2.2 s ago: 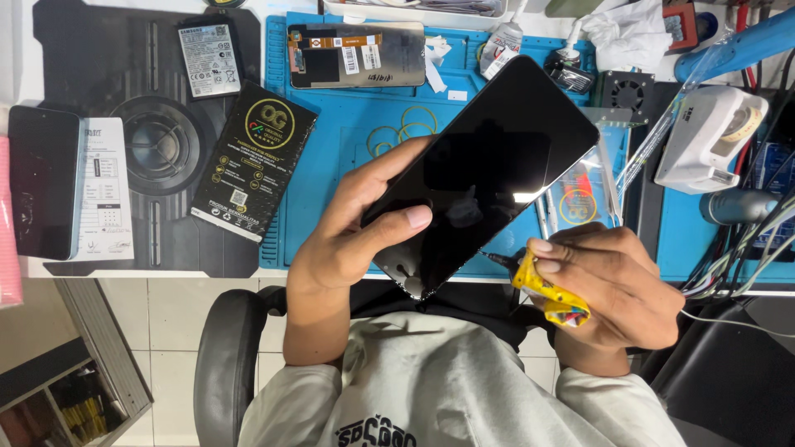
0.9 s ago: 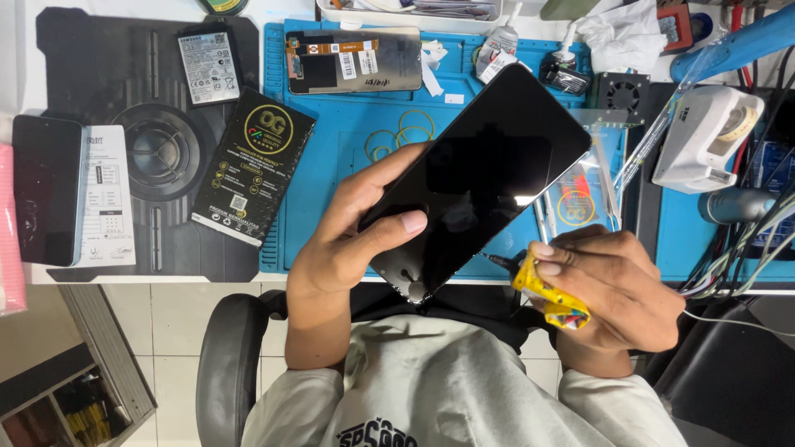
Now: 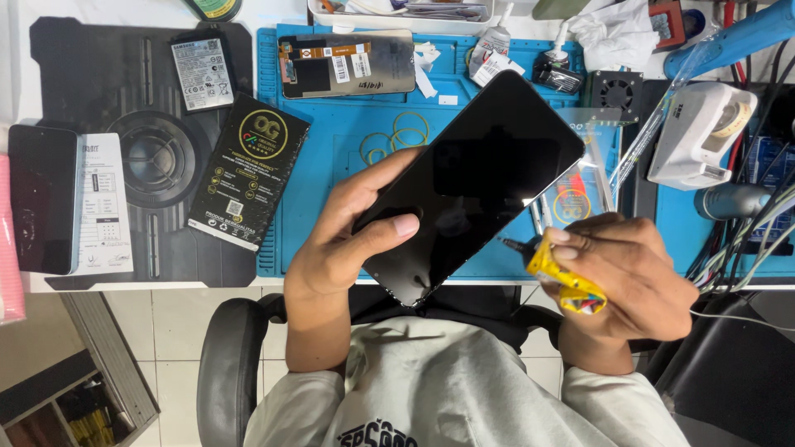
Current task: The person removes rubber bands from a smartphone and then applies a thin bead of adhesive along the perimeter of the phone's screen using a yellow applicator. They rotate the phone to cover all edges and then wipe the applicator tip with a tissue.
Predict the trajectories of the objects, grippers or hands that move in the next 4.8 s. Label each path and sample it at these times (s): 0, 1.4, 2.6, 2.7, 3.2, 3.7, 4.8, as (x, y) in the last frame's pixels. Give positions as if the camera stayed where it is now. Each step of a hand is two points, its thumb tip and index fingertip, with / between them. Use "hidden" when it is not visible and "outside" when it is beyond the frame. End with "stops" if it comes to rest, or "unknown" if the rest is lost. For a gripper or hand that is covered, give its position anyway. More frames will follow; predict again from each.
large black smartphone: (467, 186) (469, 198) (469, 206) (469, 206) (470, 208) (467, 211) (462, 215)
yellow adhesive tube: (562, 269) (579, 278) (579, 289) (594, 280) (599, 278) (606, 278) (596, 283)
left hand: (404, 234)/(430, 153) (393, 248)/(429, 163) (392, 256)/(440, 172) (393, 254)/(441, 171) (393, 255)/(438, 172) (392, 257)/(439, 177) (386, 260)/(437, 182)
right hand: (540, 261)/(569, 238) (549, 264)/(586, 248) (552, 277)/(585, 259) (569, 266)/(606, 254) (570, 262)/(609, 248) (573, 268)/(613, 254) (566, 271)/(603, 256)

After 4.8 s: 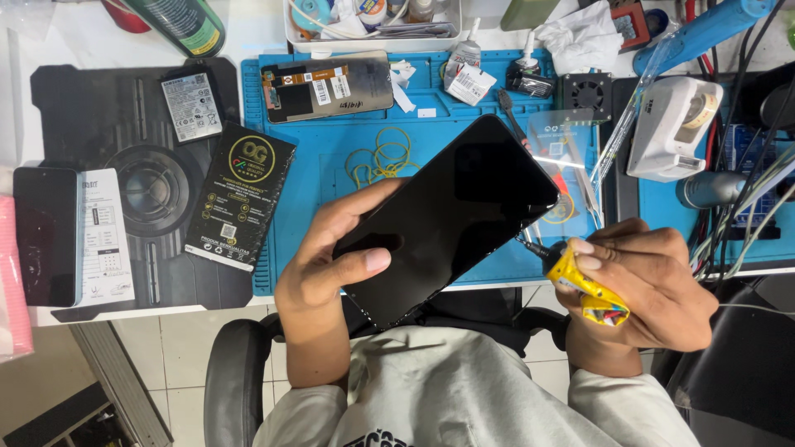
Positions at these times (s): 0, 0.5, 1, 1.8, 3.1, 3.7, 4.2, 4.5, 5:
large black smartphone: (445, 221) (446, 223) (447, 226) (446, 228) (440, 235) (433, 246) (397, 176) (388, 164) (362, 143)
yellow adhesive tube: (583, 278) (595, 276) (598, 276) (609, 276) (687, 221) (528, 148) (541, 170) (595, 241) (505, 308)
left hand: (373, 269)/(419, 190) (371, 269)/(418, 187) (372, 272)/(422, 192) (370, 272)/(416, 194) (355, 275)/(407, 200) (264, 163)/(421, 201) (301, 208)/(384, 138) (321, 186)/(384, 95) (293, 160)/(374, 52)
right hand: (553, 269)/(586, 252) (569, 258)/(609, 246) (573, 260)/(612, 248) (582, 260)/(623, 251) (650, 224)/(673, 197) (548, 146)/(524, 149) (563, 177)/(534, 162) (593, 257)/(587, 225) (475, 284)/(511, 279)

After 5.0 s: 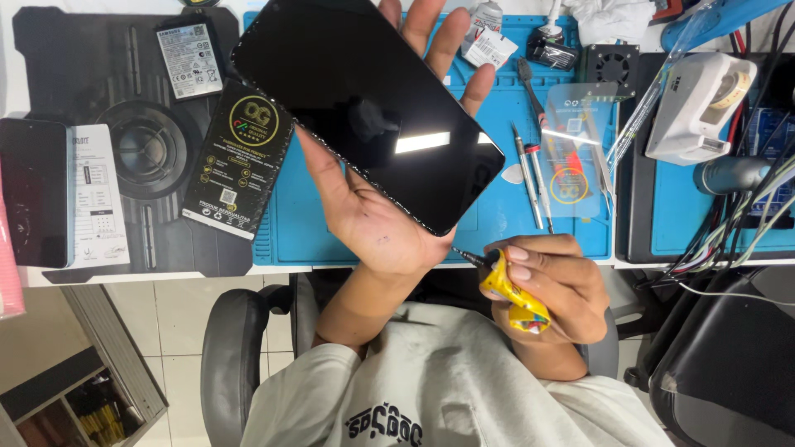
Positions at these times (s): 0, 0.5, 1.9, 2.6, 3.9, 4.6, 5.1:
large black smartphone: (368, 107) (372, 108) (367, 107) (377, 110) (390, 106) stops
yellow adhesive tube: (509, 288) (494, 281) (492, 278) (497, 273) (521, 259) (522, 260) (529, 255)
left hand: (292, 122)/(384, 5) (295, 120)/(393, 4) (293, 116)/(396, 15) (303, 111)/(414, 16) (315, 98)/(432, 17) stops
right hand: (479, 263)/(517, 259) (466, 265)/(499, 255) (472, 256)/(501, 251) (476, 251)/(502, 247) (505, 245)/(526, 239) (509, 242)/(533, 240) (514, 240)/(537, 235)

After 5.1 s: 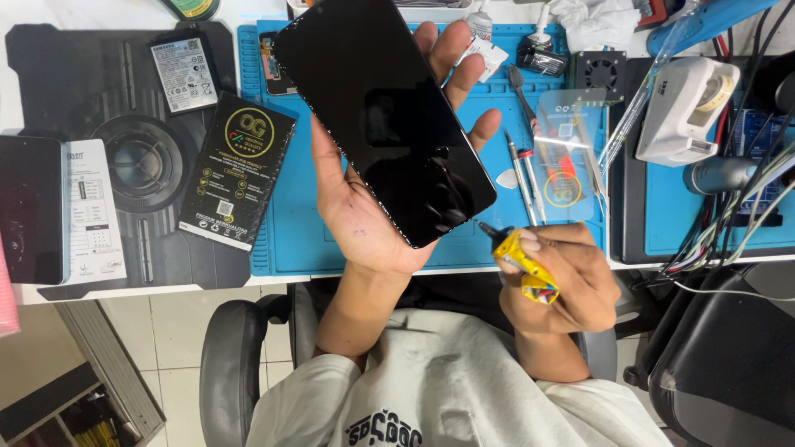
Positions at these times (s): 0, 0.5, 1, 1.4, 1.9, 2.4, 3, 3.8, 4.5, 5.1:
large black smartphone: (384, 115) (384, 116) (383, 117) (381, 116) (383, 117) (402, 112) (454, 113) (453, 120) (469, 126) (472, 131)
yellow adhesive tube: (523, 258) (522, 261) (539, 250) (532, 257) (539, 251) (606, 227) (517, 283) (482, 280) (487, 281) (490, 276)
left hand: (308, 108)/(422, 31) (310, 106)/(423, 33) (308, 108)/(423, 33) (308, 106)/(419, 33) (312, 104)/(423, 31) (342, 116)/(415, 27) (387, 115)/(452, 83) (378, 125)/(443, 114) (383, 115)/(457, 118) (384, 96)/(481, 101)
right hand: (507, 243)/(530, 238) (514, 249)/(534, 239) (520, 233)/(546, 227) (520, 239)/(548, 234) (519, 235)/(550, 229) (594, 242)/(602, 213) (492, 278)/(518, 250) (462, 264)/(481, 254) (470, 263)/(489, 253) (474, 260)/(494, 250)

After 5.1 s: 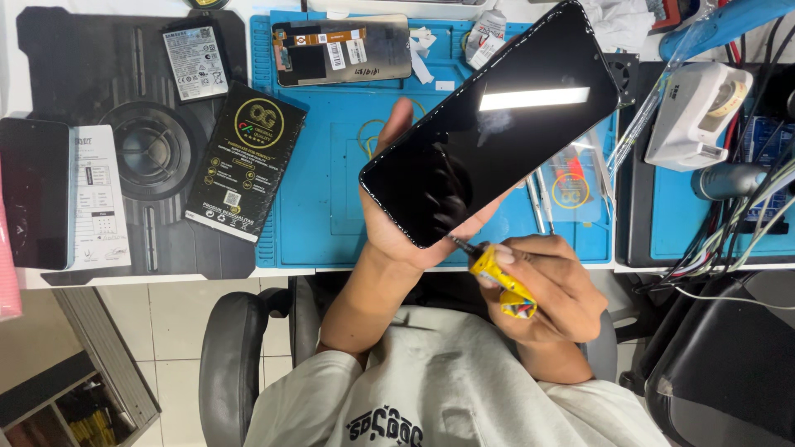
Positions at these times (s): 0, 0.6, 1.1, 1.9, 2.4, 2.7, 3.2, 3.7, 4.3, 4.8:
large black smartphone: (488, 127) (488, 131) (491, 132) (490, 133) (490, 134) (490, 133) (490, 138) (487, 144) (486, 150) (487, 152)
yellow adhesive tube: (499, 274) (504, 272) (509, 271) (519, 267) (526, 260) (529, 256) (532, 257) (541, 254) (553, 254) (559, 255)
left hand: (400, 89)/(500, 97) (401, 88)/(504, 108) (402, 86)/(508, 94) (398, 111)/(484, 117) (398, 109)/(483, 118) (398, 112)/(483, 118) (397, 110)/(478, 121) (397, 109)/(475, 119) (395, 109)/(478, 125) (397, 109)/(479, 125)
right hand: (482, 258)/(505, 248) (491, 256)/(513, 248) (494, 250)/(518, 246) (506, 250)/(528, 242) (511, 244)/(534, 236) (515, 242)/(539, 234) (518, 242)/(547, 233) (523, 237)/(551, 231) (535, 235)/(565, 229) (538, 241)/(570, 234)

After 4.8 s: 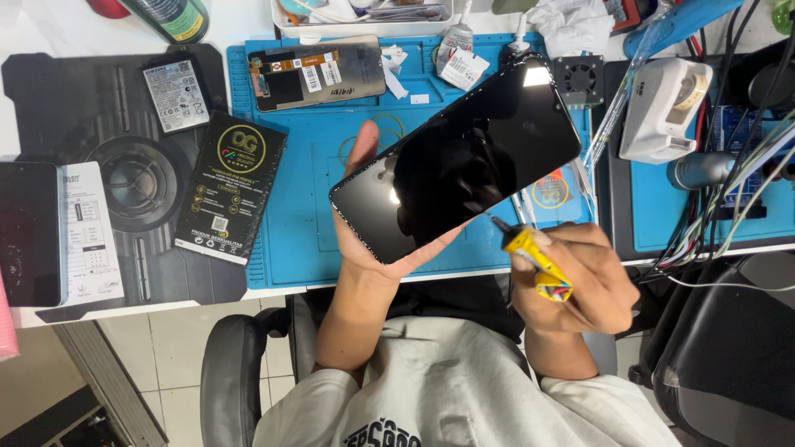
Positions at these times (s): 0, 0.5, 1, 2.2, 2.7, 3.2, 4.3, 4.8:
large black smartphone: (456, 160) (453, 164) (455, 165) (453, 168) (450, 169) (450, 170) (447, 175) (435, 188)
yellow adhesive tube: (535, 255) (532, 260) (544, 258) (570, 247) (579, 245) (589, 243) (610, 238) (672, 222)
left hand: (368, 126)/(444, 135) (364, 129)/(444, 138) (366, 128)/(445, 141) (364, 129)/(442, 141) (360, 131)/(440, 143) (359, 133)/(437, 144) (358, 134)/(434, 150) (304, 139)/(430, 131)
right hand: (516, 242)/(544, 233) (520, 241)/(547, 235) (528, 240)/(557, 235) (544, 231)/(580, 224) (553, 233)/(588, 225) (565, 227)/(605, 219) (585, 220)/(625, 216) (650, 228)/(657, 213)

